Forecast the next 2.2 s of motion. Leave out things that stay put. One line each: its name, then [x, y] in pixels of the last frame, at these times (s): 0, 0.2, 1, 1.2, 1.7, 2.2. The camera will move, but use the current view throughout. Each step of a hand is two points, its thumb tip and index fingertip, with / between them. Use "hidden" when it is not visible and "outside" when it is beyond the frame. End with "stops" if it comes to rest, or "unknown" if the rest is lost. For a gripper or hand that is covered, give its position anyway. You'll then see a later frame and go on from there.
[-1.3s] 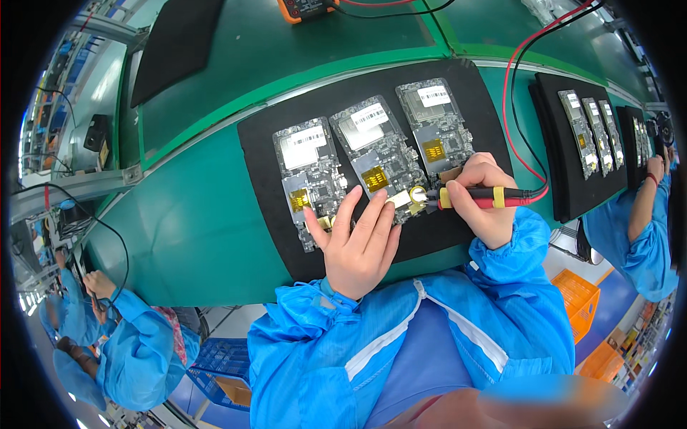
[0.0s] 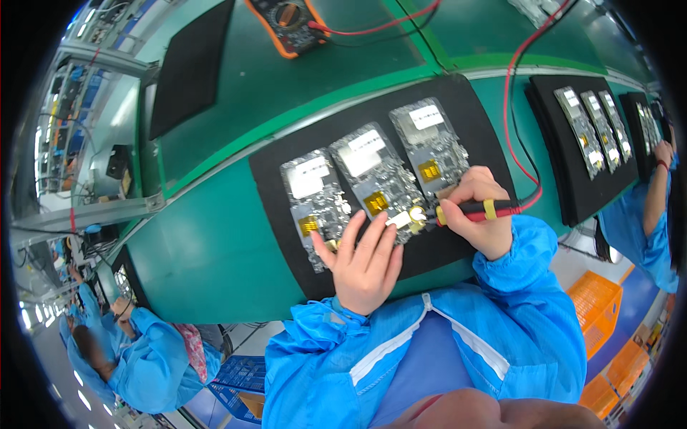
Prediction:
red and black multimeter probes taped together: [474, 211] [475, 210] [476, 207] [479, 204] [421, 245] [398, 251]
left hand: [395, 247]/[392, 227] [396, 246]/[393, 226] [350, 254]/[338, 233] [336, 258]/[312, 231] [345, 259]/[326, 230] [344, 261]/[325, 232]
right hand: [440, 206]/[452, 205] [441, 203]/[452, 205] [444, 199]/[453, 206] [446, 198]/[455, 203] [394, 259]/[397, 241] [373, 256]/[372, 245]

